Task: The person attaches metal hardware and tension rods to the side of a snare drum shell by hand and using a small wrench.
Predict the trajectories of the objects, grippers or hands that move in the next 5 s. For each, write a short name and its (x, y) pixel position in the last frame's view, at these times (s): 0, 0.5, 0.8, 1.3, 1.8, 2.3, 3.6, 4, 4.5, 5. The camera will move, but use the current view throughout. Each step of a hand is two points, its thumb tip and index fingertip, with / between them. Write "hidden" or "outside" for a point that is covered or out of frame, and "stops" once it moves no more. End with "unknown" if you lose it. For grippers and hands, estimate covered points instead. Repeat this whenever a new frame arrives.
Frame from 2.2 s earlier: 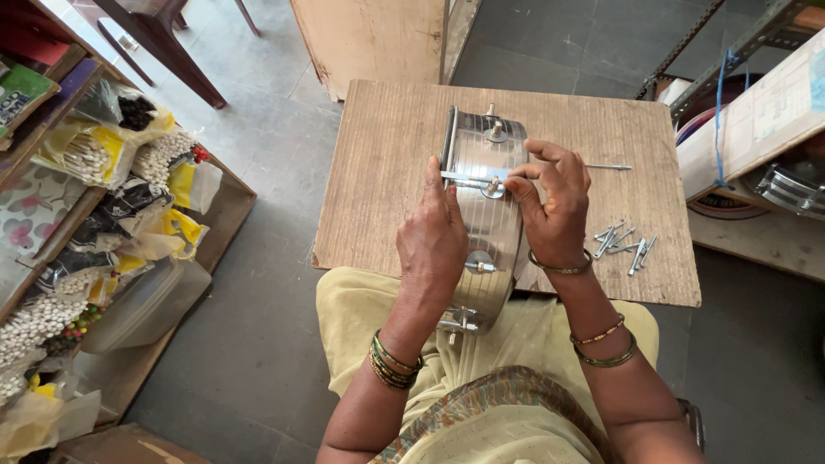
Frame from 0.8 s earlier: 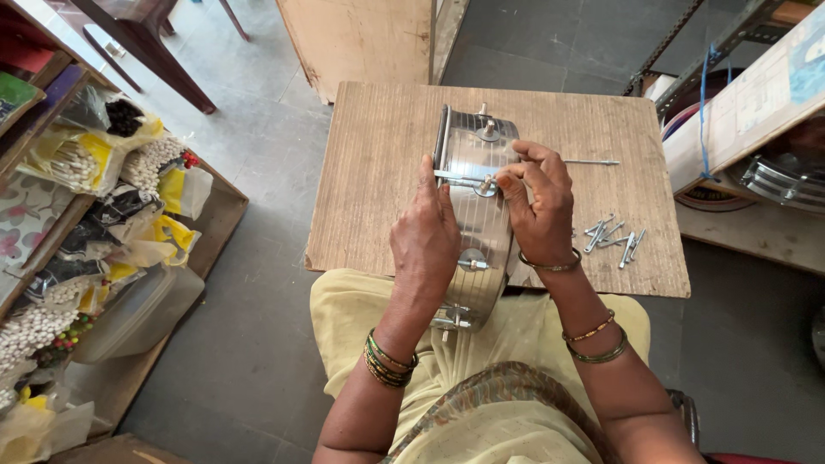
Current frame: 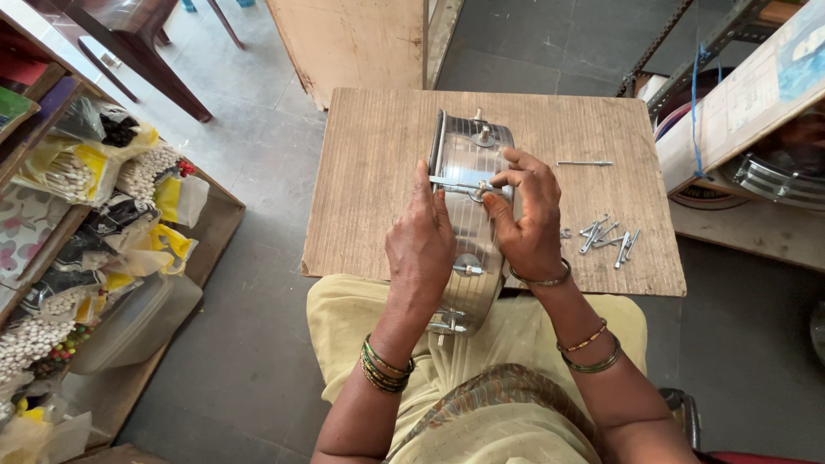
right hand: (483, 191)/(497, 179) (494, 182)/(504, 171) (492, 180)/(502, 173) (490, 181)/(496, 177) (486, 180)/(493, 174) (501, 188)/(489, 174) (477, 189)/(485, 177) (472, 192)/(481, 179) (469, 193)/(482, 181) (478, 188)/(485, 180)

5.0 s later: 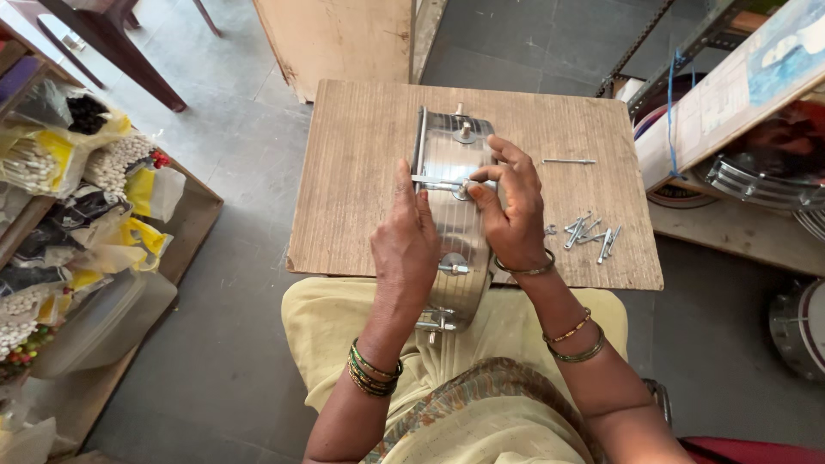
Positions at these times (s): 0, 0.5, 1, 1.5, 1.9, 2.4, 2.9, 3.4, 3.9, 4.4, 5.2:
steel drum shell: (455, 222) (457, 221) (453, 220) (451, 221) (450, 217) (460, 223) (452, 240) (438, 244) (442, 238) stops
hooked metal tension rod: (443, 182) (444, 182) (440, 181) (437, 182) (435, 178) (433, 194) (441, 231) (426, 238) (437, 233) stops
left hand: (425, 194)/(398, 157) (426, 197)/(399, 159) (422, 196)/(397, 161) (419, 197)/(394, 161) (419, 193)/(395, 157) (424, 204)/(403, 170) (429, 168)/(419, 163) (403, 177)/(394, 163) (402, 176)/(388, 156) (407, 180)/(390, 157) (408, 176)/(395, 157)
right hand: (469, 185)/(476, 177) (467, 186)/(475, 175) (464, 186)/(471, 173) (464, 184)/(467, 175) (467, 176)/(471, 170) (471, 195)/(474, 185) (470, 234)/(471, 223) (510, 215)/(504, 211) (469, 245)/(475, 223) (463, 230)/(463, 220) (456, 237)/(464, 220)

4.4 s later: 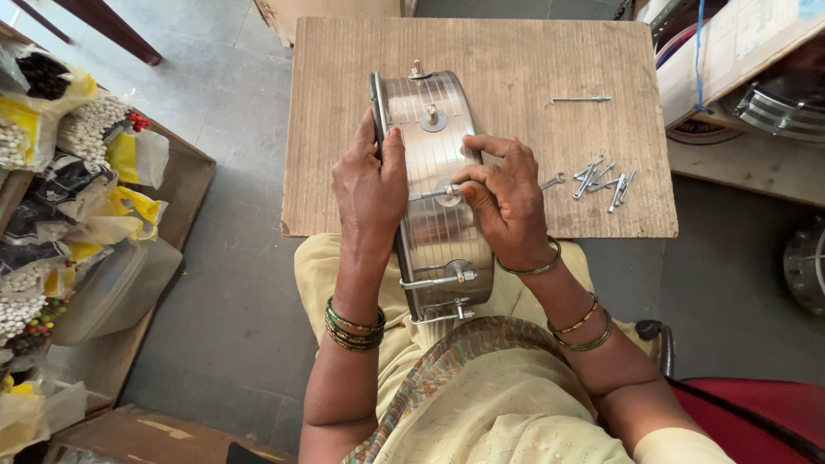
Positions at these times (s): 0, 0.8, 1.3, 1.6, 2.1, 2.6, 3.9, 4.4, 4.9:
hooked metal tension rod: (434, 193) (436, 190) (434, 187) (435, 188) (432, 189) (429, 188) (424, 197) (422, 197) (412, 261)
left hand: (393, 133)/(373, 106) (395, 128)/(379, 106) (395, 128)/(379, 105) (392, 128)/(375, 102) (393, 130)/(375, 106) (392, 131)/(376, 107) (405, 132)/(404, 123) (399, 130)/(381, 99) (387, 122)/(379, 111)
right hand: (458, 188)/(458, 177) (451, 197)/(459, 177) (451, 192)/(456, 172) (451, 195)/(453, 177) (449, 196)/(456, 178) (450, 193)/(451, 178) (449, 216)/(459, 191) (451, 198)/(453, 186) (506, 186)/(500, 184)

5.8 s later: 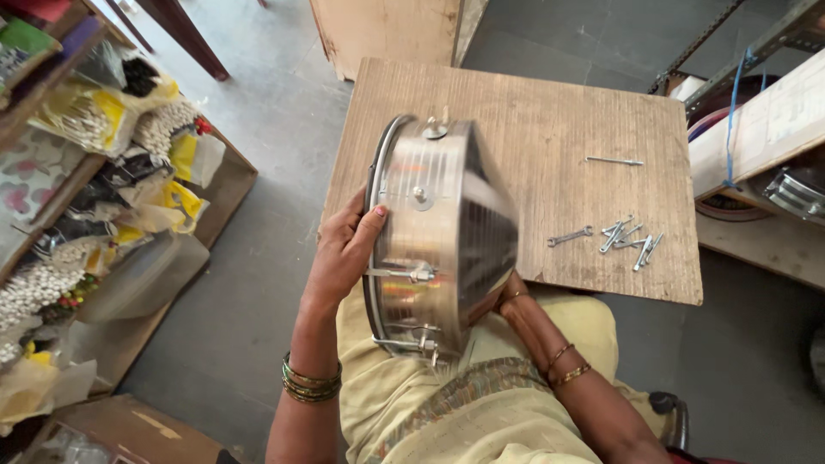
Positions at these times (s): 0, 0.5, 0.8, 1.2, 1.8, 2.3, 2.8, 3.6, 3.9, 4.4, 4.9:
steel drum shell: (438, 235) (485, 216) (469, 202) (490, 179) (517, 180) (509, 174) (519, 185) (519, 184) (523, 185) (524, 192) (522, 193)
hooked metal tension rod: (643, 253) (643, 253) (643, 253) (643, 253) (643, 253) (643, 253) (644, 246) (648, 242) (646, 220) (657, 208) (563, 201)
left hand: (381, 211)/(380, 181) (430, 247)/(420, 204) (430, 222)/(414, 183) (439, 187)/(425, 155) (477, 205)/(444, 167) (470, 188)/(447, 148) (488, 191)/(466, 146) (485, 183)/(470, 144) (494, 184)/(480, 144) (498, 184)/(484, 142) (502, 189)/(483, 144)
right hand: (492, 250)/(473, 254) (527, 205)/(505, 207) (536, 204)/(511, 207) (559, 251)/(546, 250) (651, 289)/(650, 290) (643, 262)/(652, 263) (633, 261)/(655, 263) (651, 256)/(654, 261) (668, 228)/(666, 230) (690, 215)/(686, 205) (563, 206)/(574, 188)

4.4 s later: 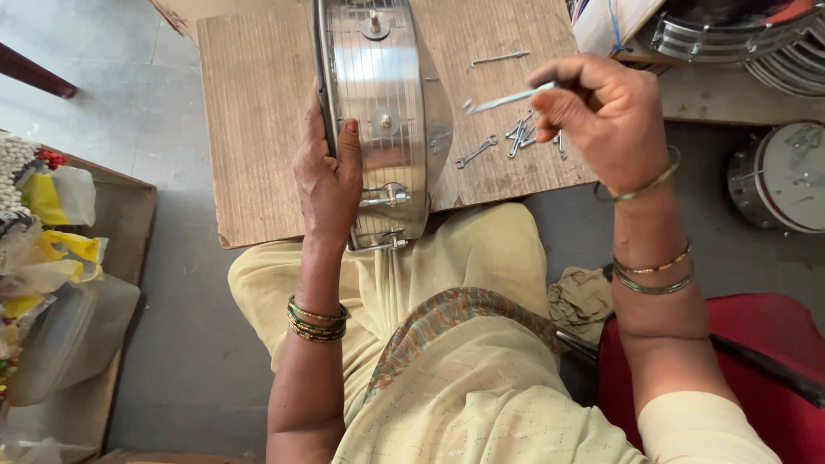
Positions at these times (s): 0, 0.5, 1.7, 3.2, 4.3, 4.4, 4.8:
hooked metal tension rod: (511, 98) (399, 121) (389, 127) (369, 130) (377, 118) stops
left hand: (351, 123)/(316, 79) (360, 127)/(317, 82) (367, 137)/(311, 90) (354, 140)/(316, 123) (350, 128)/(325, 106) stops
right hand: (539, 95)/(534, 85) (398, 126)/(403, 102) (421, 135)/(430, 119) (405, 135)/(411, 119) (403, 126)/(414, 112) stops

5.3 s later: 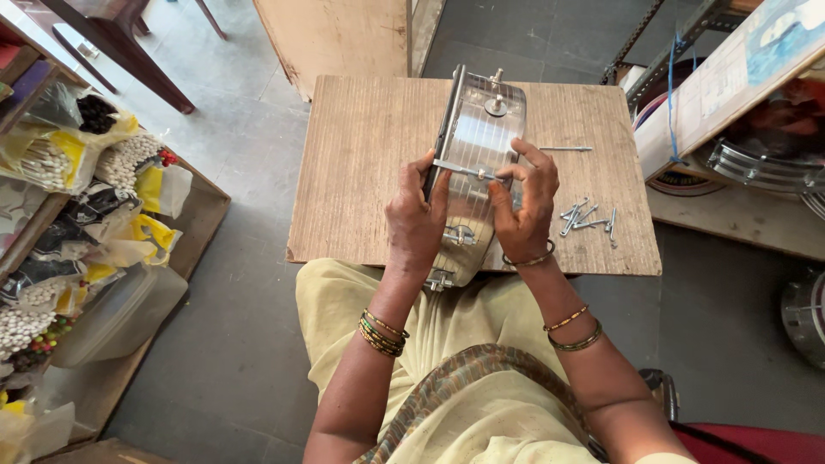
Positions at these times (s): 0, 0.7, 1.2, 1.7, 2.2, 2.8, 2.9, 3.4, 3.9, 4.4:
right hand: (490, 180)/(504, 171) (494, 170)/(502, 169) (501, 191)/(494, 167) (496, 194)/(493, 161) (502, 199)/(501, 165) (510, 194)/(497, 170) (517, 198)/(508, 165) (522, 199)/(509, 168) (518, 191)/(507, 170) (490, 184)/(495, 172)

